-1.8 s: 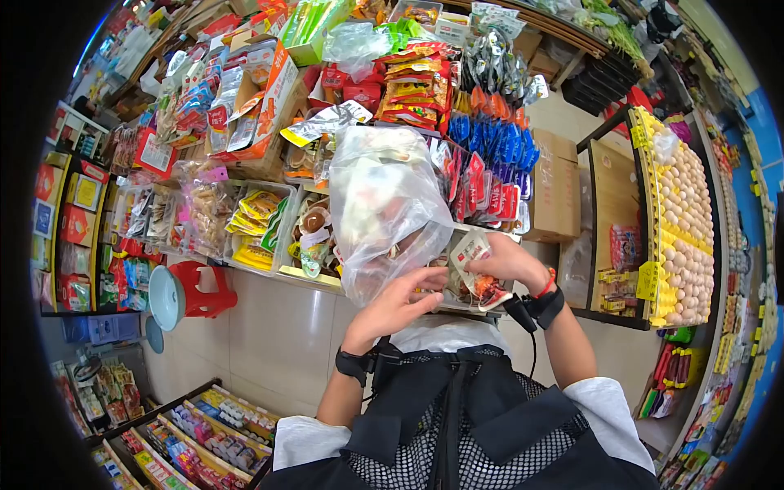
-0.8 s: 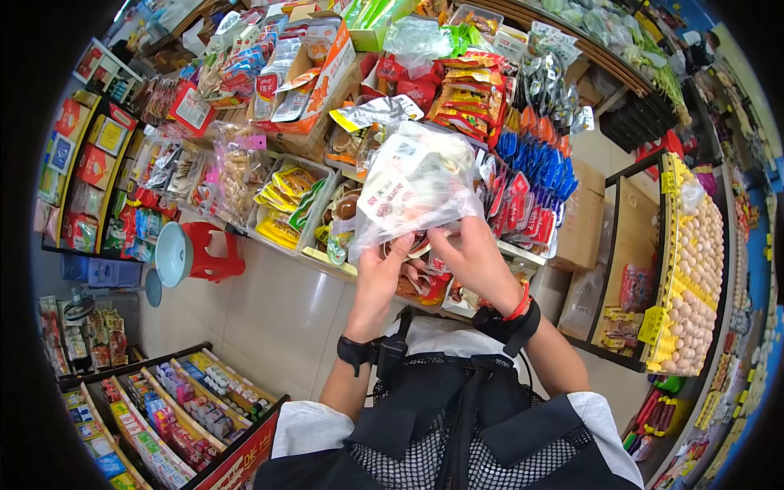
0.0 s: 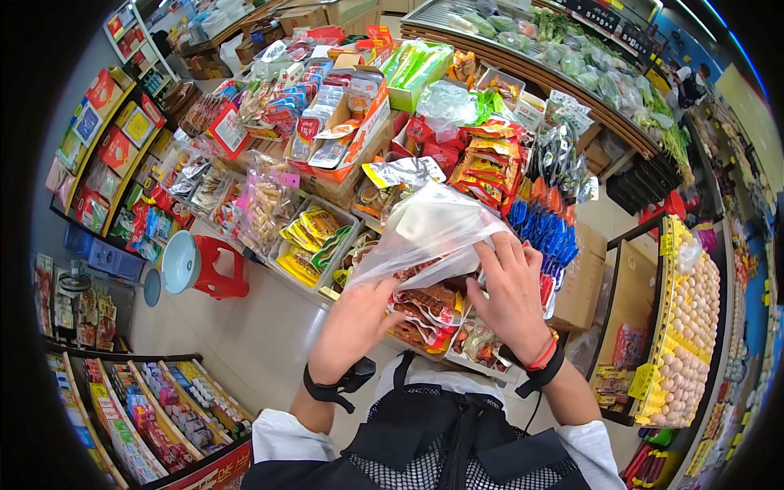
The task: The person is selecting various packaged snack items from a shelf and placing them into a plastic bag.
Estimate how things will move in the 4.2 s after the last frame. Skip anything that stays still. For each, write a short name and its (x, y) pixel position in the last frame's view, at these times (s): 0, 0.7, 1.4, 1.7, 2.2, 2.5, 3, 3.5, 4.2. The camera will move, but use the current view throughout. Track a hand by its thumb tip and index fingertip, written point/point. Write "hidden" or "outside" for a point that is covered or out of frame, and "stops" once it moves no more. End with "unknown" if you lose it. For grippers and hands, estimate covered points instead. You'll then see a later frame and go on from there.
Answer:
clear plastic bag: (431, 236) (418, 142) (387, 198) (378, 234) (422, 217) (429, 208) stops
left hand: (396, 305)/(391, 284) (363, 160)/(347, 151) (327, 192)/(316, 190) (319, 186)/(302, 190) (374, 154)/(358, 152) (405, 182)/(402, 172) (475, 351)/(481, 340) (500, 339)/(492, 313) (515, 352)/(505, 321)
right hand: (479, 279)/(479, 241) (509, 121)/(508, 117) (454, 185)/(460, 180) (446, 178)/(455, 175) (506, 189)/(512, 186) (530, 261)/(536, 250) (500, 338)/(516, 330) (531, 348)/(539, 350) (530, 346)/(533, 347)

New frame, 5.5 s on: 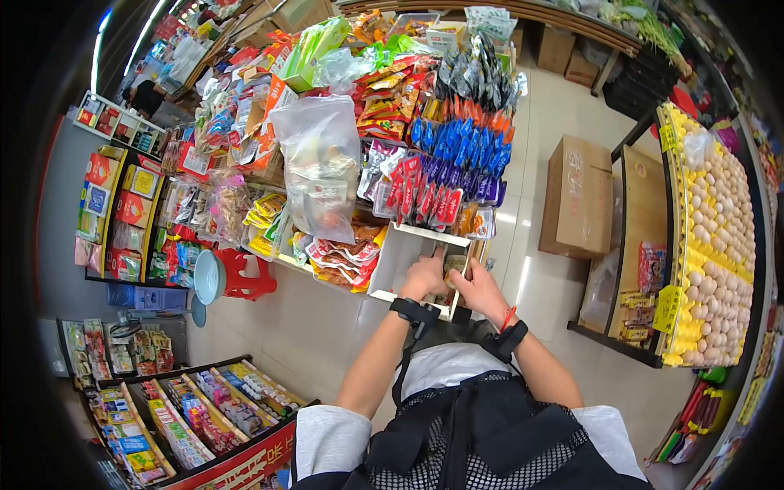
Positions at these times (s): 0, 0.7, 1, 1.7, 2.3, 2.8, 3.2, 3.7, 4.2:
left hand: (446, 294)/(435, 248) (440, 285)/(426, 246) (437, 282)/(422, 246) (435, 279)/(421, 245) (438, 277)/(421, 250) (436, 276)/(419, 251) (448, 275)/(423, 249) (450, 276)/(422, 247) (453, 275)/(441, 248)

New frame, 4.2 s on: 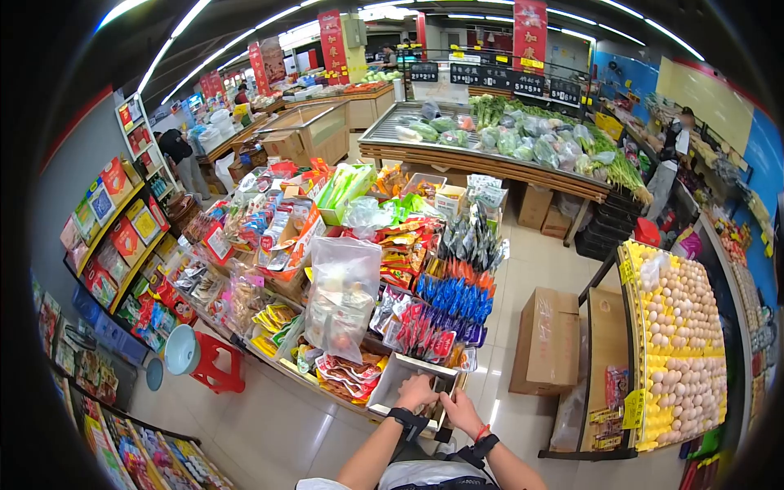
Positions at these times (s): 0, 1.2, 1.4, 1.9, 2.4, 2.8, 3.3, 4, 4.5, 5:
stack of cream snack pouches: (435, 394) (429, 395) (427, 394) (411, 383) (416, 388) (428, 389) (436, 387) (457, 373) (458, 338) (395, 242)
left hand: (439, 398)/(430, 378) (435, 394)/(425, 377) (431, 392)/(420, 373) (416, 393)/(403, 382) (420, 394)/(412, 376) (428, 393)/(408, 366) (432, 396)/(408, 361) (457, 395)/(431, 349) (367, 331)/(365, 310) (309, 257)/(310, 250)
right hand: (442, 395)/(452, 403) (443, 393)/(452, 402) (443, 394)/(453, 403) (444, 394)/(454, 403) (446, 395)/(456, 373) (424, 414)/(429, 389) (432, 406)/(432, 384) (447, 396)/(451, 370) (449, 360)/(457, 332) (381, 258)/(404, 241)

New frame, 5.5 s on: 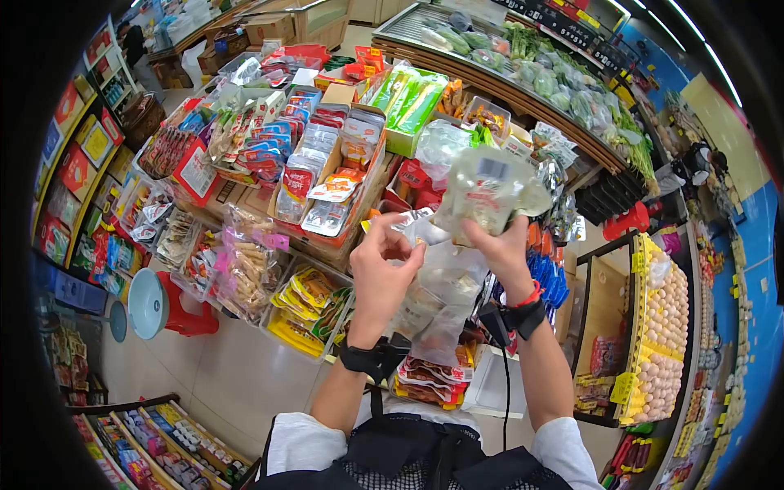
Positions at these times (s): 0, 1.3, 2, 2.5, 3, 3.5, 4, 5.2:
clear plastic bag: (435, 292) (429, 306) (420, 338) (421, 332) (403, 325) (408, 330) (418, 313) (418, 334)
stack of cream snack pouches: (488, 196) (452, 233) (439, 267) (435, 291) (413, 301) (402, 296) (422, 314) (426, 382)
left hand: (420, 248)/(407, 230) (421, 245)/(427, 236) (415, 320)/(418, 315) (398, 321)/(392, 316) (357, 274)/(343, 273) (375, 274)/(368, 264) (390, 306)/(394, 300) (339, 349)/(324, 344)
right hand: (464, 225)/(481, 195) (438, 291)/(439, 260) (442, 333)/(427, 278) (457, 284)/(468, 243) (457, 301)/(456, 292) (436, 314)/(422, 308) (459, 291)/(463, 268) (527, 305)/(526, 333)

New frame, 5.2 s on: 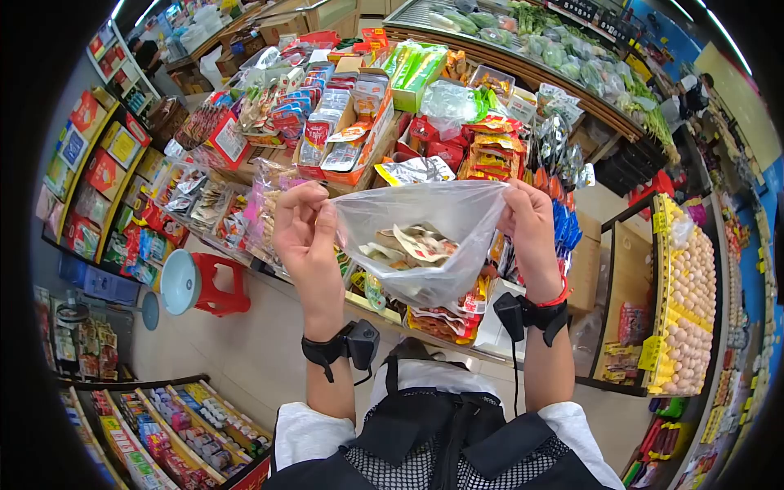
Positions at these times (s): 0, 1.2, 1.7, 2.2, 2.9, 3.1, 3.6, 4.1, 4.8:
clear plastic bag: (419, 243) (436, 283) (411, 282) (403, 285) (415, 288) (429, 296) (466, 319) (475, 334) (445, 336)
stack of cream snack pouches: (410, 247) (436, 283) (410, 280) (400, 282) (413, 283) (424, 291) (463, 327) (470, 345) (435, 349)
left hand: (332, 208)/(318, 196) (367, 303)/(348, 281) (342, 308)/(328, 290) (341, 311)/(328, 296) (353, 312)/(337, 298) (367, 317)/(348, 301) (393, 342)/(378, 324) (409, 351)/(395, 332) (390, 354)/(375, 333)
right hand: (506, 186)/(510, 214) (505, 365)/(510, 367) stops

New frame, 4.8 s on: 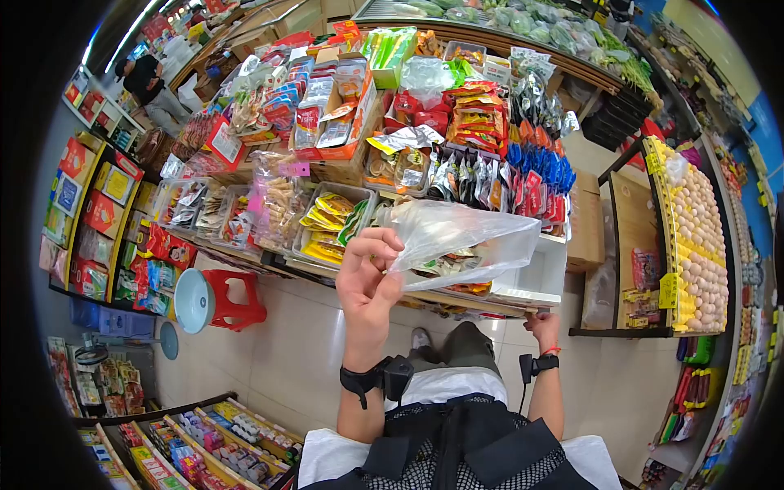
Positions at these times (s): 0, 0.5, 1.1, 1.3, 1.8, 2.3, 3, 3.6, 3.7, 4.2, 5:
clear plastic bag: (456, 245) (448, 233) (442, 224) (433, 226) (433, 227) (471, 208) (369, 109) (341, 127) (353, 129) (392, 142) (444, 159)
stack of cream snack pouches: (448, 260) (439, 242) (431, 230) (428, 240) hidden hidden hidden hidden hidden hidden hidden
few cream and red snack pouches: hidden hidden hidden hidden hidden (449, 243) (429, 194) (409, 149) (420, 146) (526, 169) (572, 203)
left hand: (406, 274)/(387, 252) (398, 261)/(379, 236) (397, 249)/(383, 219) (403, 261)/(391, 230) (407, 263)/(386, 232) (427, 223)/(407, 205) (346, 137)/(334, 162) (334, 110)/(331, 109) (347, 107)/(344, 105) (377, 111)/(370, 95) (482, 203)/(482, 198)
right hand: (529, 313)/(529, 323) (528, 313)/(529, 322) (517, 320)/(516, 322) (501, 279)/(501, 268) (441, 255)/(443, 214) (460, 242)/(456, 218) (428, 196)/(416, 173) (400, 158)/(395, 135) (418, 156)/(422, 138) (522, 185)/(534, 176) (578, 217)/(571, 206)

